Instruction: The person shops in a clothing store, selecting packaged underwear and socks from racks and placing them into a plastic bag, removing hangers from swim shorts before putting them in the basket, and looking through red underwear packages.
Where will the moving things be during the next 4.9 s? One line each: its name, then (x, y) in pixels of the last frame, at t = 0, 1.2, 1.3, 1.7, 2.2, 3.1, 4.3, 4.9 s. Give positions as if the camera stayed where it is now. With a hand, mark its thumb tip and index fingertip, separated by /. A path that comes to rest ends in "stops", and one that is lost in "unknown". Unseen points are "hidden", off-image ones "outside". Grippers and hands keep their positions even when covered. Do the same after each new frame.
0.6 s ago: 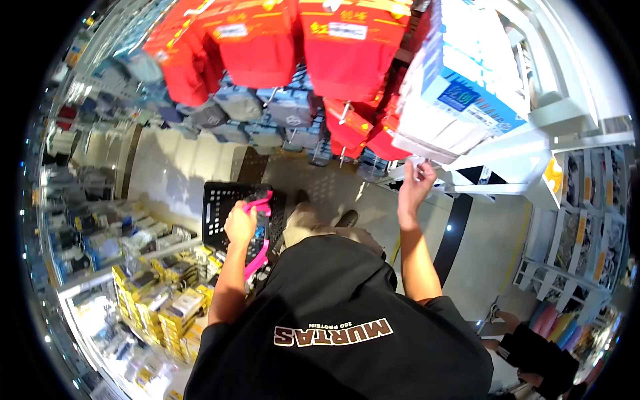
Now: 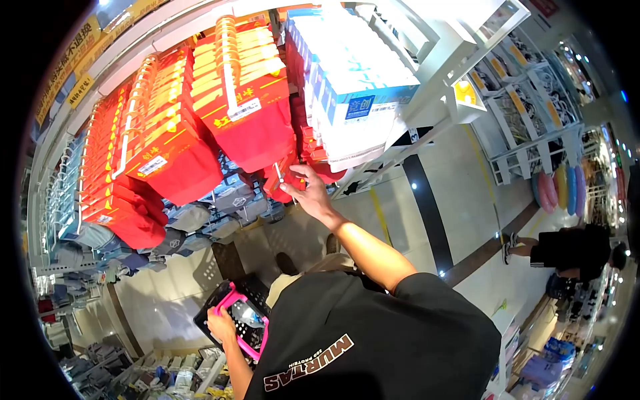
black shopping basket with pink handles: (236, 316) (195, 329) stops
red sock pack with hanger: (283, 182) (267, 185) (269, 191) (291, 230) (283, 258) (296, 189) (274, 173) (274, 173)
red sock pack with hanger: (252, 126) (252, 126) (252, 126) (252, 126) (252, 126) (252, 126) (230, 139) (268, 243)
left hand: (222, 307)/(213, 309) (220, 263)/(215, 255) (232, 256)/(228, 246) (259, 255)/(255, 232) (274, 263)/(276, 262) (252, 263)/(256, 260) (243, 267)/(248, 263) (252, 256)/(256, 245)
right hand: (283, 187)/(293, 167) (275, 183)/(283, 168) (284, 189)/(287, 180) (307, 207)/(301, 198) (268, 240)/(251, 236) (308, 173)/(308, 163) (242, 124)/(248, 105) (287, 228)/(301, 199)

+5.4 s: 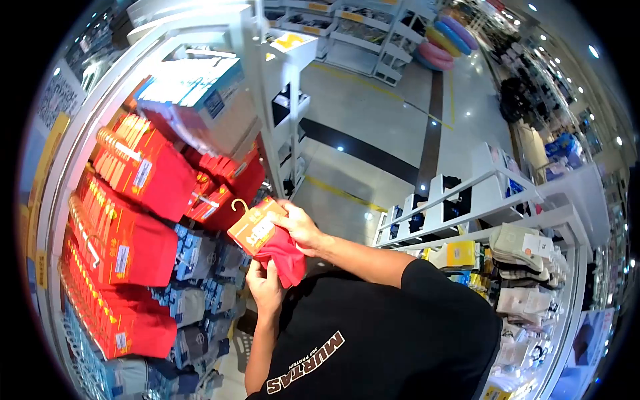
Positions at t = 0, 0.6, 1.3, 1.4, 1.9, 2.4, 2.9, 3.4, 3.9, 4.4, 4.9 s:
red sock pack with hanger: (269, 240) (261, 262) (172, 182) (157, 195) (142, 219) stops
red sock pack with hanger: (142, 255) (142, 255) (142, 255) (142, 255) (142, 255) (139, 264) (200, 280) (229, 269) (251, 279) (240, 279) (143, 245)
left hand: (273, 258)/(271, 248) (251, 267)/(255, 266) (265, 284)/(267, 280) (263, 286)/(266, 282) (259, 301)/(261, 298) (250, 311)/(252, 307) (203, 321)/(188, 308) (222, 308)/(224, 293) (240, 294)/(241, 289) (230, 305)/(230, 297) (212, 310)/(212, 303)
right hand: (270, 212)/(266, 202) (246, 253)/(245, 268) (181, 155)/(174, 141) (158, 164)/(155, 152) (170, 234)/(158, 194) (128, 261)/(122, 239) (169, 261)/(156, 249) (212, 239)/(201, 245) (215, 272)/(209, 285) (213, 250)/(205, 252) (122, 223)/(121, 201)

